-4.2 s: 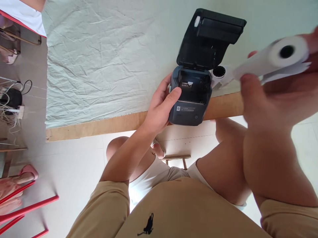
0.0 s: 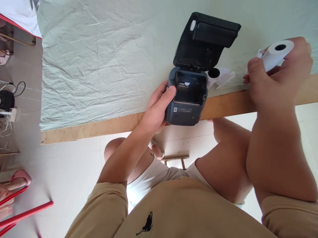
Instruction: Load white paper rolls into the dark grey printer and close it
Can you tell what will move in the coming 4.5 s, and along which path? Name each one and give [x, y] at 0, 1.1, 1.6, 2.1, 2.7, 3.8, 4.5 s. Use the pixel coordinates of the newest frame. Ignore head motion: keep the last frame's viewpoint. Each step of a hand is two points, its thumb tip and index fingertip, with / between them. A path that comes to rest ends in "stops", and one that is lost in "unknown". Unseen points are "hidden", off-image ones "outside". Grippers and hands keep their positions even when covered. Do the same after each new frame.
white paper roll with narrow core: [273, 55] [251, 61] stops
white paper roll with wide core: [213, 77] [201, 83] [188, 95] [190, 106] [187, 109] [188, 93] [217, 84]
left hand: [177, 79]/[182, 86] [180, 81]/[182, 83] [186, 92]/[181, 78] [193, 104]/[170, 68] [181, 86]/[182, 83] [173, 79]/[181, 90] [174, 78]/[183, 90]
right hand: [241, 65]/[251, 54] [199, 94]/[208, 78] [189, 104]/[187, 109] [212, 96]/[223, 59] [192, 100]/[196, 67] [217, 88]/[225, 82] [215, 90]/[212, 71]

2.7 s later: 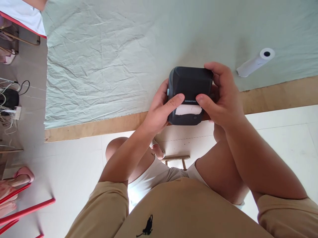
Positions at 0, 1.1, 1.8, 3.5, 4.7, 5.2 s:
white paper roll with narrow core: [256, 62] [256, 62] [256, 62] [278, 61] [193, 100] [189, 111]
white paper roll with wide core: [189, 109] [191, 93] [221, 84] [221, 75] stops
left hand: [184, 86]/[185, 82] [176, 78]/[183, 90] [177, 78]/[185, 90] [180, 79]/[184, 85] [196, 107]/[181, 70] [185, 91]/[183, 89]
right hand: [195, 100]/[199, 67] [220, 88]/[228, 82] [219, 90]/[215, 71] [244, 79]/[273, 37] unknown

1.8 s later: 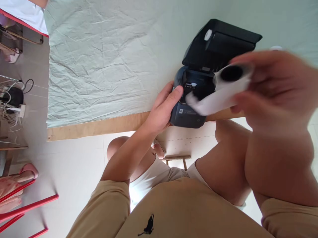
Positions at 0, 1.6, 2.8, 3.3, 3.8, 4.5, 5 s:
white paper roll with narrow core: [276, 48] [288, 61] [196, 101] [191, 112] [193, 108] [195, 94] [198, 101]
white paper roll with wide core: [226, 85] [226, 76] stops
left hand: [180, 78]/[188, 90] [183, 79]/[186, 85] [199, 109]/[184, 69] [189, 91]/[185, 89] [173, 75]/[187, 79] [171, 74]/[188, 89] [182, 78]/[189, 91]
right hand: [224, 91]/[220, 71] [250, 79]/[283, 35] unknown

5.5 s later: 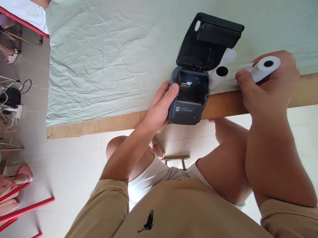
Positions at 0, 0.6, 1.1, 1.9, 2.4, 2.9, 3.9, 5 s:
white paper roll with wide core: [220, 75] [220, 75] [220, 80] [216, 82] [200, 86] [194, 97] [189, 109] [191, 108]
left hand: [177, 76]/[184, 86] [177, 80]/[183, 87] [178, 79]/[183, 84] [176, 79]/[184, 85] [186, 84]/[187, 85] [194, 105]/[181, 71] [188, 88]/[183, 85] [176, 78]/[188, 79]

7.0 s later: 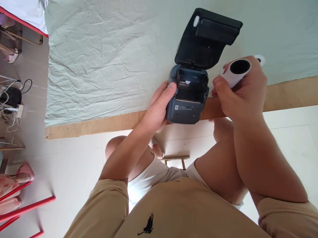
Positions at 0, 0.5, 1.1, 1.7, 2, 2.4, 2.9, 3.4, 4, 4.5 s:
white paper roll with narrow core: [260, 60] [260, 60] [240, 69] [197, 81] [187, 94] [191, 98] [191, 108] [187, 110] [185, 109] [191, 93]
white paper roll with wide core: [235, 73] [216, 77] stops
left hand: [170, 77]/[180, 90] [169, 77]/[182, 89] [169, 77]/[182, 89] [183, 81]/[183, 87] [184, 87]/[180, 72] [193, 105]/[181, 69] [186, 116]/[176, 67] [183, 82]/[185, 83] [158, 72]/[173, 95] [166, 73]/[184, 87]
right hand: [207, 82]/[213, 75] [239, 75]/[251, 52] [221, 80]/[232, 58] [197, 89]/[198, 86] [193, 99]/[194, 108] [218, 93]/[233, 59] [196, 93]/[210, 103] [191, 96]/[209, 111] [192, 108]/[201, 96] [228, 71]/[239, 89]

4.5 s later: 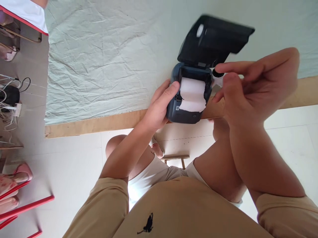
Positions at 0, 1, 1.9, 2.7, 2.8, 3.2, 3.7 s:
white paper roll with narrow core: [192, 91] [277, 56] [251, 60] stops
white paper roll with wide core: [218, 75] [218, 75] [217, 80] [217, 77] [215, 77] [243, 64] [194, 91]
left hand: [168, 72]/[185, 86] [171, 76]/[181, 87] [170, 75]/[183, 87] [170, 76]/[180, 89] [170, 76]/[180, 89] [175, 77]/[183, 86] [180, 78]/[185, 85]
right hand: [231, 69]/[241, 88] [218, 71]/[217, 46] [204, 90]/[206, 74] [207, 90]/[209, 64] [206, 91]/[208, 64] [219, 88]/[246, 49] [204, 93]/[195, 96]

